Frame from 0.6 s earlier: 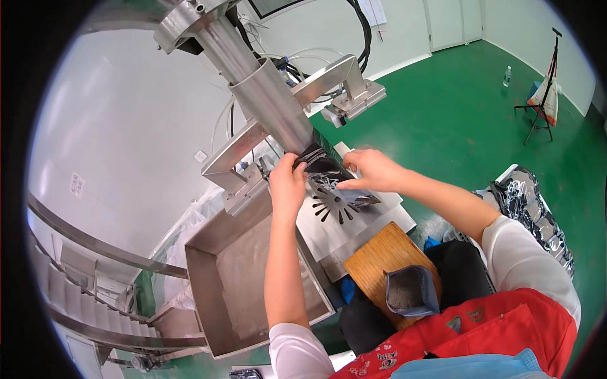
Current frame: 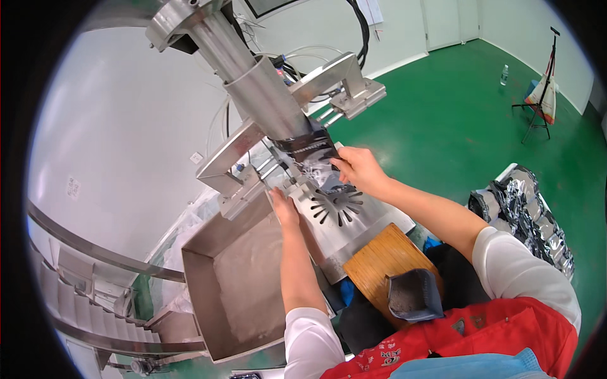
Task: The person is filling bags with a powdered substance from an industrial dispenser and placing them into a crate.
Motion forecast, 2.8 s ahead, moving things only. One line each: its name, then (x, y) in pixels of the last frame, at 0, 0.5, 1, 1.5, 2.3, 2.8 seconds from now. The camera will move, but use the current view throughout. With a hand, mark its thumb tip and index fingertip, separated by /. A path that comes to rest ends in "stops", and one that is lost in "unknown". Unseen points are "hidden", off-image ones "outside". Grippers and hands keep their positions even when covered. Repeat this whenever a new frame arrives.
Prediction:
black printed foil pouch: (315, 161) (333, 163) stops
left hand: (272, 195)/(275, 192) (435, 317)/(395, 295) (385, 299)/(380, 300) (378, 294)/(383, 302) (407, 278)/(403, 270) (403, 281)/(404, 275)
right hand: (334, 163)/(342, 167) (417, 274)/(404, 262) (412, 273)/(414, 271) (412, 243)/(410, 250) (408, 246)/(407, 257) (403, 268)/(401, 266)

